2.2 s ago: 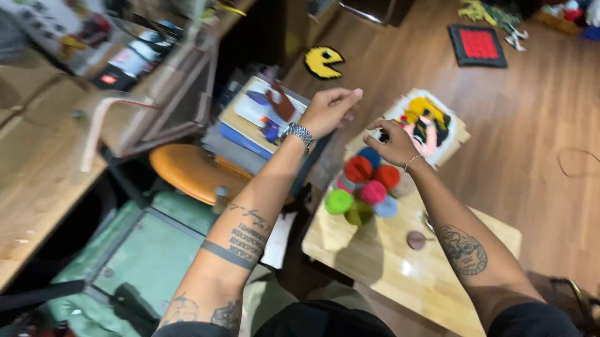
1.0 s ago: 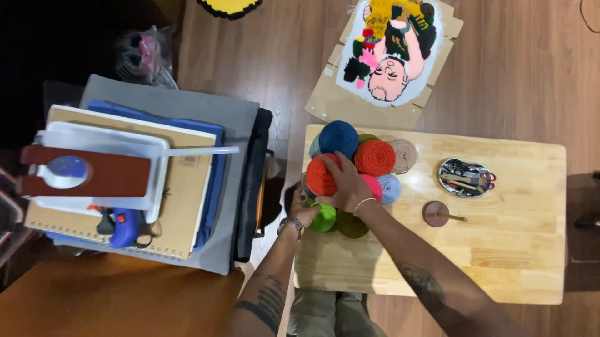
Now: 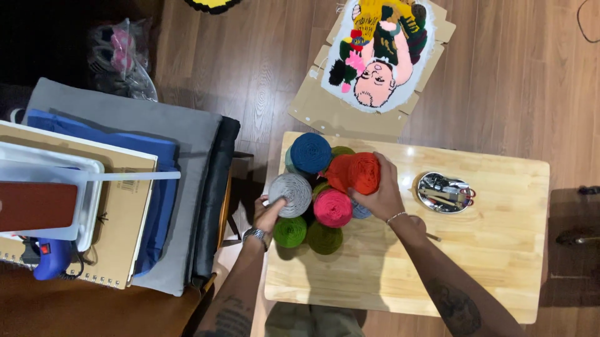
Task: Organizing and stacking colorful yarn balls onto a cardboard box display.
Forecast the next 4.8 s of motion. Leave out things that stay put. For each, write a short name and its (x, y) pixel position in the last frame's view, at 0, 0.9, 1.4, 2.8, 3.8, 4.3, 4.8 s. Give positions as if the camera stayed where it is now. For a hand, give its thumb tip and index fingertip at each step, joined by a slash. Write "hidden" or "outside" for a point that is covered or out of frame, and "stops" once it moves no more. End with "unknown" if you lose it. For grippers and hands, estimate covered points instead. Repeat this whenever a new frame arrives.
orange-red yarn ball: (359, 173) (270, 211) (198, 272) hidden outside hidden hidden
red yarn ball: (335, 174) (339, 166) (305, 187) hidden hidden outside outside
left hand: (286, 199)/(272, 194) (249, 207)/(266, 198) (143, 314)/(185, 273) unknown
right hand: (350, 192)/(376, 152) (328, 185)/(348, 150) (341, 205)/(284, 188) unknown

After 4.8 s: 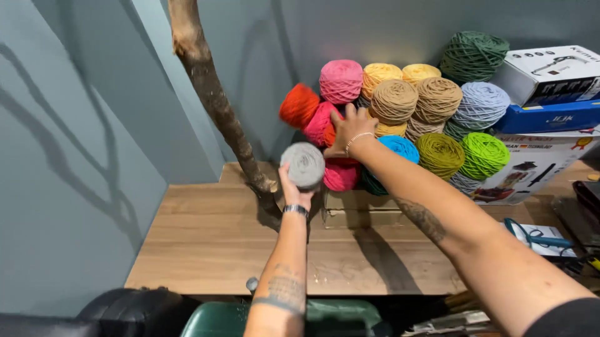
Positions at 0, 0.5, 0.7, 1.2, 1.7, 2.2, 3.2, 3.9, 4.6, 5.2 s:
orange-red yarn ball: (331, 135) (340, 132) (333, 143) (338, 147) (380, 112) (344, 131) (340, 145) stops
red yarn ball: (299, 106) (299, 106) (299, 106) (299, 106) (299, 106) (299, 106) (299, 106) (299, 106) (299, 106) (180, 154)
grey yarn ball: (303, 165) (304, 139) (298, 148) (299, 131) (337, 114) (329, 115) stops
hot pink yarn ball: (320, 123) (320, 123) (320, 123) (320, 123) (320, 123) (320, 123) (320, 123) (320, 123) (235, 147) (138, 183)
left hand: (286, 160)/(300, 155) (285, 140)/(303, 134) (278, 153)/(291, 143) (288, 129)/(290, 135) (333, 110)/(328, 122) (310, 108)/(314, 124) (302, 169)/(306, 164) (246, 205)/(253, 206) (219, 167)/(211, 171) (166, 193)/(164, 198)
right hand: (328, 156)/(334, 111) (333, 147)/(348, 108) (325, 163)/(336, 122) (333, 169)/(345, 122) (381, 115)/(402, 93) (340, 145)/(355, 111) (318, 170)/(325, 138) (280, 173)/(289, 156) (251, 164)/(257, 149) (234, 183)/(234, 162)

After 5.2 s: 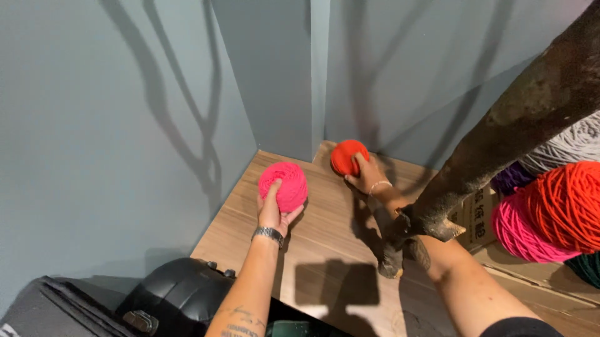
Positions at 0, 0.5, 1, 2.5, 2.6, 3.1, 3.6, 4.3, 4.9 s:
red yarn ball: (349, 157) (379, 129) (544, 31) outside outside outside stops
hot pink yarn ball: (283, 186) (290, 187) (399, 261) outside outside outside outside outside outside
left hand: (279, 181)/(271, 181) (274, 184)/(278, 177) (296, 225)/(333, 182) (549, 173)/(533, 170) (561, 171)/(544, 169) outside outside outside outside
right hand: (345, 182)/(352, 156) (378, 148)/(395, 132) (599, 73)/outside outside outside outside outside outside unknown

